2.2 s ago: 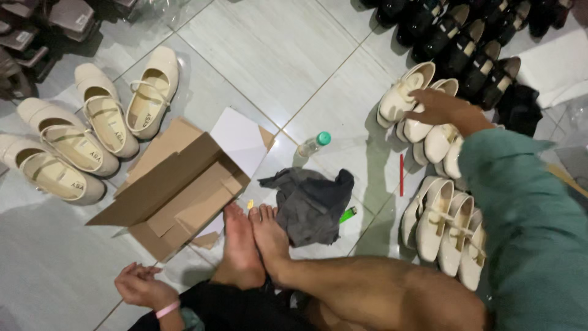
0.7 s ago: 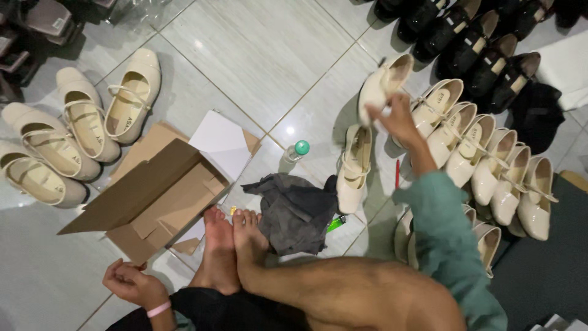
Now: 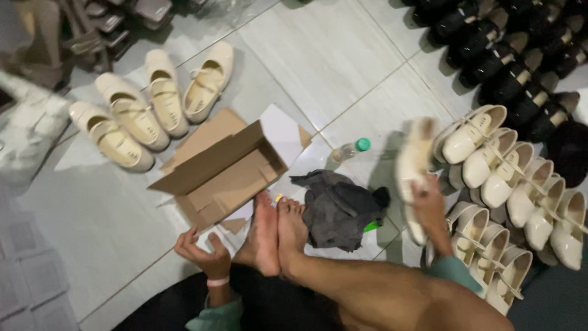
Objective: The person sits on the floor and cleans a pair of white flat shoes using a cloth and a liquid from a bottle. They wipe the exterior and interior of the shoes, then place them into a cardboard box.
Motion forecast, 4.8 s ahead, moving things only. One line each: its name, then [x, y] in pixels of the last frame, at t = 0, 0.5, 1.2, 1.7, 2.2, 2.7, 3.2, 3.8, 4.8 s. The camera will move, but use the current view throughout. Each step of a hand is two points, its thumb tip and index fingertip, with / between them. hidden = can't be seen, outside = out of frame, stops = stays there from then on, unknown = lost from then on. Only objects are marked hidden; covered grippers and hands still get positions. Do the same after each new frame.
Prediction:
cream flat shoe with strap: [415, 219] [299, 172] [170, 263] [120, 292] stops
cream flat shoe with strap: [415, 161] [361, 177] [232, 241] [199, 271] [206, 252] [202, 244] [206, 239] [188, 246] [190, 245]
left hand: [211, 236]/[194, 228] [193, 259]/[198, 231] [223, 281]/[216, 238] outside/[171, 278] [194, 249]/[169, 236] [234, 244]/[148, 230] [241, 240]/[150, 218] [193, 239]/[150, 200] [241, 248]/[155, 206]
right hand: [329, 196]/[337, 190] [265, 209]/[270, 208] [255, 264]/[252, 250] [281, 230]/[275, 213] [318, 228]/[323, 202] [316, 239]/[327, 214] [320, 247]/[331, 222] [299, 242]/[305, 232] [281, 254]/[295, 223]

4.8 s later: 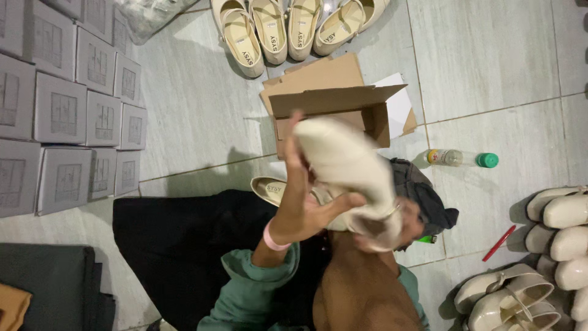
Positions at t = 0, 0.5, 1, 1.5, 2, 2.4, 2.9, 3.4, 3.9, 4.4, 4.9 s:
cream flat shoe with strap: [299, 200] [299, 200] [299, 200] [299, 200] [299, 200] [299, 200] [315, 202] [314, 185] [317, 194] [319, 197] [335, 199]
cream flat shoe with strap: [349, 179] [349, 161] [352, 162] [351, 162] [364, 183] [375, 194] [267, 191] [295, 232] stops
left hand: [358, 200]/[296, 120] [333, 152]/[300, 98] [344, 183]/[304, 95] [338, 186]/[304, 94] [354, 187]/[359, 133] [368, 196]/[384, 149] [260, 180]/[273, 163] [258, 233]/[260, 206] [264, 195]/[258, 165] [273, 190]/[257, 165] [291, 194]/[245, 165]
right hand: [364, 219]/[384, 196] [417, 196]/[352, 192] [425, 204]/[361, 189] [423, 210]/[363, 193] [430, 187]/[423, 158] [373, 191]/[435, 139] [335, 201]/[343, 180] [347, 204]/[351, 186] [362, 215]/[378, 206] [353, 227]/[379, 210] [353, 230]/[377, 205]

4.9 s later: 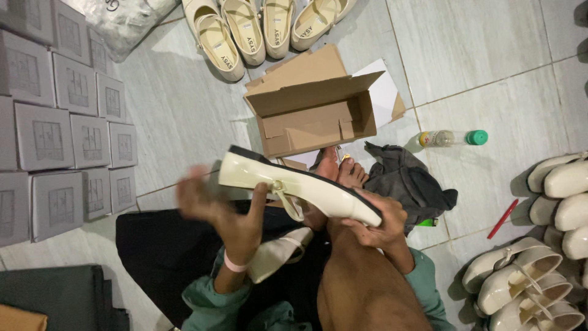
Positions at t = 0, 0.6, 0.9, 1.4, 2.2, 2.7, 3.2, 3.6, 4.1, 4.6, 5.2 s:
cream flat shoe with strap: [299, 188] [315, 188] [326, 175] [339, 153] [341, 164] [335, 163] [336, 162] [328, 162] [322, 160] [337, 183] [337, 195]
green lighter: [428, 222] [433, 215] [431, 213] [424, 228] [376, 189] [363, 199] [361, 202] [362, 200] [354, 201] [375, 192] hidden
left hand: [266, 190]/[215, 168] [326, 191]/[334, 166] [347, 197]/[355, 163] [317, 157]/[310, 134] [349, 197]/[333, 139] [341, 195]/[339, 153] [339, 190]/[344, 159] [334, 183]/[334, 161] [329, 175]/[334, 162] [317, 169]/[313, 134] [322, 180]/[329, 148]
right hand: [336, 218]/[355, 190] [441, 207]/[452, 210] [425, 212]/[440, 204] [419, 225]/[430, 216] [376, 183]/[365, 172] [368, 180]/[364, 211] [366, 184]/[360, 211] [364, 183]/[362, 212] [370, 174]/[344, 200] [357, 190]/[356, 180] [332, 207]/[329, 194]

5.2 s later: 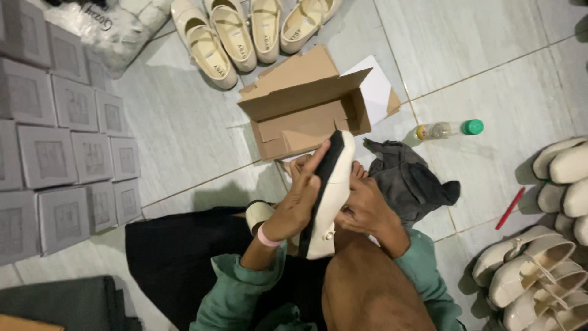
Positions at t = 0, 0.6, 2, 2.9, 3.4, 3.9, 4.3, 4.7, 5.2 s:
cream flat shoe with strap: [329, 195] [333, 216] [330, 191] [330, 201] [339, 186] [323, 190] [324, 187] [336, 196] [341, 192]
green lighter: hidden hidden [389, 212] [391, 228] [393, 191] [439, 205] [451, 219] [452, 221] [454, 223]
dark grey cloth: [410, 182] [410, 182] [410, 182] [410, 182] [410, 182] [410, 182] [410, 182] [398, 171] [410, 173]
left hand: [318, 181]/[324, 148] [324, 212]/[337, 169] [345, 206]/[345, 189] [339, 209]/[347, 198] [324, 195]/[333, 166] [304, 180]/[303, 153] [322, 177]/[307, 156] [336, 185]/[337, 172] [340, 179]/[352, 162]
right hand: [331, 207]/[327, 194] [340, 242]/[344, 225] [353, 204]/[364, 184] [354, 209]/[364, 195] [366, 180]/[375, 169] [429, 193]/[437, 193] [439, 208]/[459, 201] [413, 191]/[415, 185] [446, 186]/[438, 187]

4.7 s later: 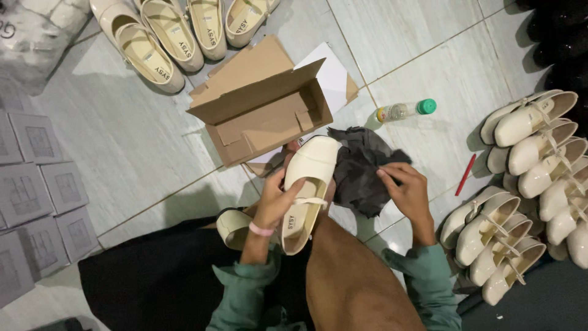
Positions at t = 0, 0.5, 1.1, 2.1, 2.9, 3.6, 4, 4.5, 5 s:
cream flat shoe with strap: [307, 191] [312, 184] [312, 180] [308, 175] [321, 163] [320, 173] [308, 168] [319, 170] [326, 180]
dark grey cloth: [366, 170] [377, 175] [372, 167] [373, 184] [428, 152] [396, 159] [384, 161] [379, 167] [382, 180]
small clear bottle with green cap: [405, 110] [405, 110] [405, 110] [405, 110] [405, 110] [428, 122] [414, 115] [393, 112] [398, 116]
left hand: [306, 181]/[305, 166] [309, 171]/[319, 151] [311, 165]/[312, 152] [325, 152]/[328, 147] [339, 203]/[327, 168] [320, 179]/[320, 148] [272, 180]/[300, 141] [280, 189]/[310, 148] [311, 189]/[307, 150]
right hand: [382, 174]/[383, 168] [412, 166]/[405, 167] [348, 185]/[342, 166] [376, 233]/[362, 205] [420, 104]/[449, 96] [455, 121]/[441, 119] [446, 113]/[438, 108] [405, 116]/[415, 108] [357, 180]/[373, 154]

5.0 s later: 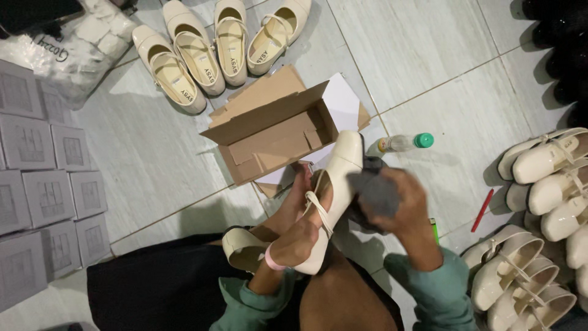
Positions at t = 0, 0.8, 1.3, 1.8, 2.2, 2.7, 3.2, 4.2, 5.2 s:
cream flat shoe with strap: [331, 200] [326, 200] [323, 203] [322, 202] [327, 201] [325, 197] [320, 192] [315, 195] [309, 192]
dark grey cloth: [375, 195] [364, 213] [357, 212] [361, 210] [369, 208] [384, 194] [354, 176] [342, 178] [360, 202]
left hand: [316, 209]/[314, 171] [310, 204]/[326, 176] [297, 217]/[320, 177] [281, 212]/[316, 181] [334, 239]/[352, 198] [318, 242]/[340, 192] [269, 191]/[324, 168] [266, 183]/[316, 165] [282, 191]/[311, 169]
right hand: [363, 204]/[379, 179] [368, 231]/[363, 196] [359, 224]/[357, 196] [364, 227]/[360, 200] [375, 224]/[373, 192] [375, 203]/[387, 177] [344, 192]/[352, 172] [343, 194]/[347, 178] [345, 229]/[346, 225]

